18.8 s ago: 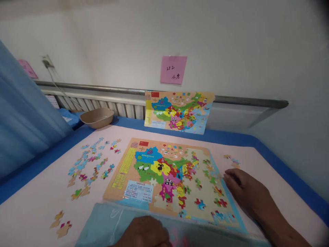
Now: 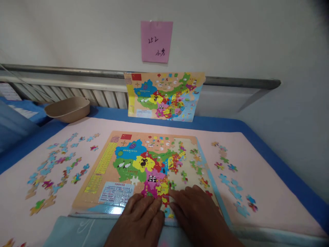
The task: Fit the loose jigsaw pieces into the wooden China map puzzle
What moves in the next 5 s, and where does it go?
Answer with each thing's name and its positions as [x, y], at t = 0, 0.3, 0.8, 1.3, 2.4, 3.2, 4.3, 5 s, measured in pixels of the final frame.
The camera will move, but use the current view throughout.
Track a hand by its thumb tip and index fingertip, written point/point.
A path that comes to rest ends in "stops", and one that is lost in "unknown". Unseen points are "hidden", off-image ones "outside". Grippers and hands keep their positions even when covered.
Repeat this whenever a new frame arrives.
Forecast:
right hand: [175, 200]/[169, 198] [176, 199]/[169, 197] [173, 203]/[164, 196] [173, 202]/[166, 198] [178, 194]/[171, 199] [176, 192]/[172, 199] [169, 199]/[169, 202] [169, 200]/[169, 203]

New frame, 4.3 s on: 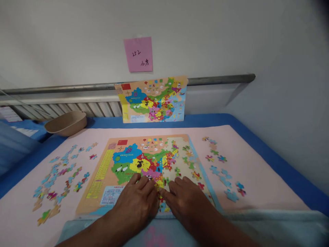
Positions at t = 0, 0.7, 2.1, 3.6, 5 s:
left hand: [158, 191]/[156, 197] [157, 193]/[157, 198] [157, 192]/[156, 198] [156, 191]/[157, 195] [152, 194]/[155, 192]

